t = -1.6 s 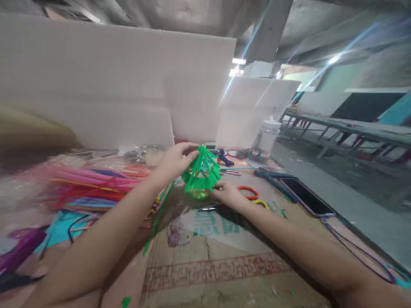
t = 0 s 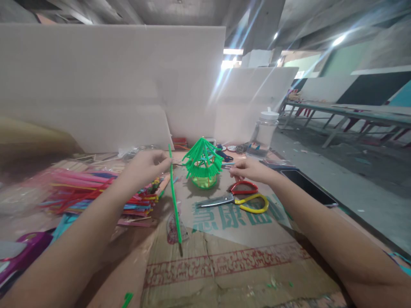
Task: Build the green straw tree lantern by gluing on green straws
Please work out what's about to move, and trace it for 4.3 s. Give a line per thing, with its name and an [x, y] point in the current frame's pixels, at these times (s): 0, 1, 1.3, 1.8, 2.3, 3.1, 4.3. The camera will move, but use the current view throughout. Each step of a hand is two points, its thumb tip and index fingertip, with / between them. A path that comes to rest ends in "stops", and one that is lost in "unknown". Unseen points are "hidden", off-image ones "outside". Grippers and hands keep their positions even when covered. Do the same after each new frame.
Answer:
long green straw: [175, 195] [222, 195] [220, 196] [213, 196] [222, 205] [220, 202] [220, 193]
left hand: [171, 161]/[166, 170] [199, 155]/[198, 159] [196, 157]/[196, 158] [194, 160]/[191, 167] [199, 166]/[194, 175] [199, 158]/[197, 163] [199, 163]/[196, 146]
right hand: [229, 172]/[233, 179] [201, 182]/[205, 188] [205, 182]/[209, 188] [201, 190]/[206, 196] [202, 186]/[206, 191] [202, 185]/[206, 189] [211, 169]/[210, 177]

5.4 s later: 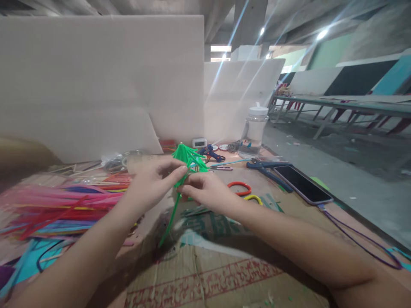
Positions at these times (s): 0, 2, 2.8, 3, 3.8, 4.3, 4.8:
long green straw: [175, 208] [149, 197] stops
blue hot glue gun: [212, 153] hidden [217, 150] stops
left hand: [188, 169]/[187, 174] [175, 160]/[177, 154] stops

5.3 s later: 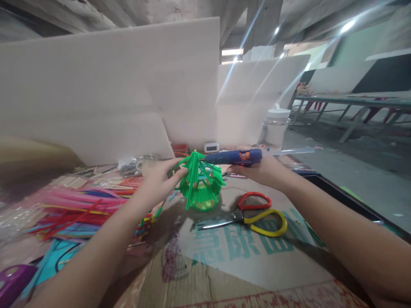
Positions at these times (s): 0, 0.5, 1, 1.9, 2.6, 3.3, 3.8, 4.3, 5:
blue hot glue gun: [235, 157] [236, 158] [235, 158] [235, 158] [235, 159] [234, 163] [233, 170] stops
right hand: [226, 169]/[229, 165] [228, 172]/[228, 166] [227, 171]/[229, 165] [226, 171]/[225, 163] [226, 173]/[223, 161] [226, 179]/[219, 164] [227, 187]/[215, 166] [229, 190]/[217, 171] [227, 189]/[219, 174]

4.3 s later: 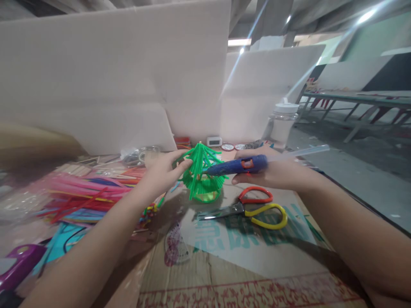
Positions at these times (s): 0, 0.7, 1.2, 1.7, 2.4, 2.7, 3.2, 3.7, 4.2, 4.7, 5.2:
long green straw: [162, 200] [161, 201] [162, 201] [161, 200] [162, 201] [162, 200] [162, 201] [162, 200] [161, 201] [161, 201] [140, 167]
blue hot glue gun: [239, 166] [238, 166] [238, 163] [238, 160] [239, 161] [238, 164] [240, 158] [241, 154] [241, 150] [249, 138] [244, 142]
left hand: [193, 160]/[194, 152] [194, 159]/[195, 152] [193, 159]/[194, 152] [194, 160]/[194, 152] [193, 160]/[195, 153] [194, 159]/[195, 153] [193, 160]/[195, 152] [193, 160]/[195, 153] [194, 159]/[196, 153] [194, 160]/[196, 153] [151, 133]/[160, 142]
right hand: [233, 182]/[222, 164] [231, 182]/[223, 167] [231, 178]/[223, 163] [230, 174]/[225, 160] [231, 177]/[224, 161] [231, 180]/[219, 162] [231, 173]/[227, 158] [232, 166]/[232, 158] [232, 161]/[237, 158] [238, 147]/[243, 146] [241, 148]/[246, 149]

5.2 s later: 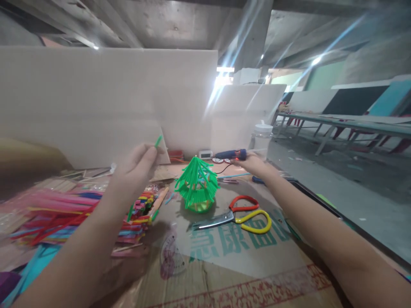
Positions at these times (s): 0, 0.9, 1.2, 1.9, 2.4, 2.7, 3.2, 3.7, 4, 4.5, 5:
long green straw: [144, 178] [184, 186] [216, 198] [208, 211] [206, 218] [208, 218] [210, 213] [214, 213] [214, 216] [215, 217] [209, 217]
blue hot glue gun: [232, 155] [217, 160] stops
left hand: [156, 149]/[162, 156] [179, 157]/[179, 165] [202, 166]/[197, 174] [198, 173]/[196, 178] [190, 154]/[193, 151] [197, 157]/[198, 156] [195, 158]/[197, 158] [198, 161]/[197, 159] [193, 166]/[198, 160] [199, 163]/[197, 160] [197, 162]/[196, 159]
right hand: [229, 160]/[233, 161] [239, 151]/[238, 159] [208, 188]/[206, 194] [199, 188]/[204, 195] [201, 187]/[203, 197] [201, 183]/[202, 194] [200, 187]/[202, 196] [201, 185]/[202, 194] [202, 183]/[203, 194] [202, 182]/[204, 194] [201, 186]/[202, 195]

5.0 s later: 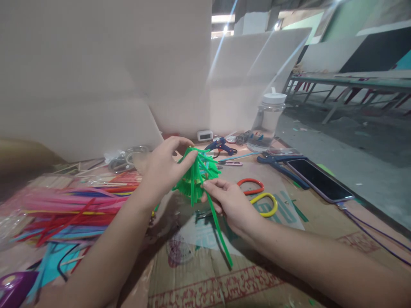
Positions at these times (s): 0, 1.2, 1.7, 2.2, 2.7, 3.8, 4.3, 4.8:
green straw tree lantern: [197, 175] [199, 175] [199, 175] [199, 175] [202, 176] stops
long green straw: [214, 214] [209, 208] [205, 206] [199, 203] stops
left hand: [195, 152]/[193, 148] [194, 154]/[194, 149] [194, 150]/[195, 149] [193, 147]/[197, 146] [196, 158]/[202, 147] [202, 160]/[211, 146] [201, 161]/[211, 146] [198, 161]/[206, 147]
right hand: [202, 181]/[204, 188] [200, 182]/[203, 188] [200, 184]/[202, 187] [214, 172]/[214, 174] [209, 152]/[201, 152] [209, 154]/[208, 156] [210, 156]/[213, 156] [210, 157]/[211, 161]

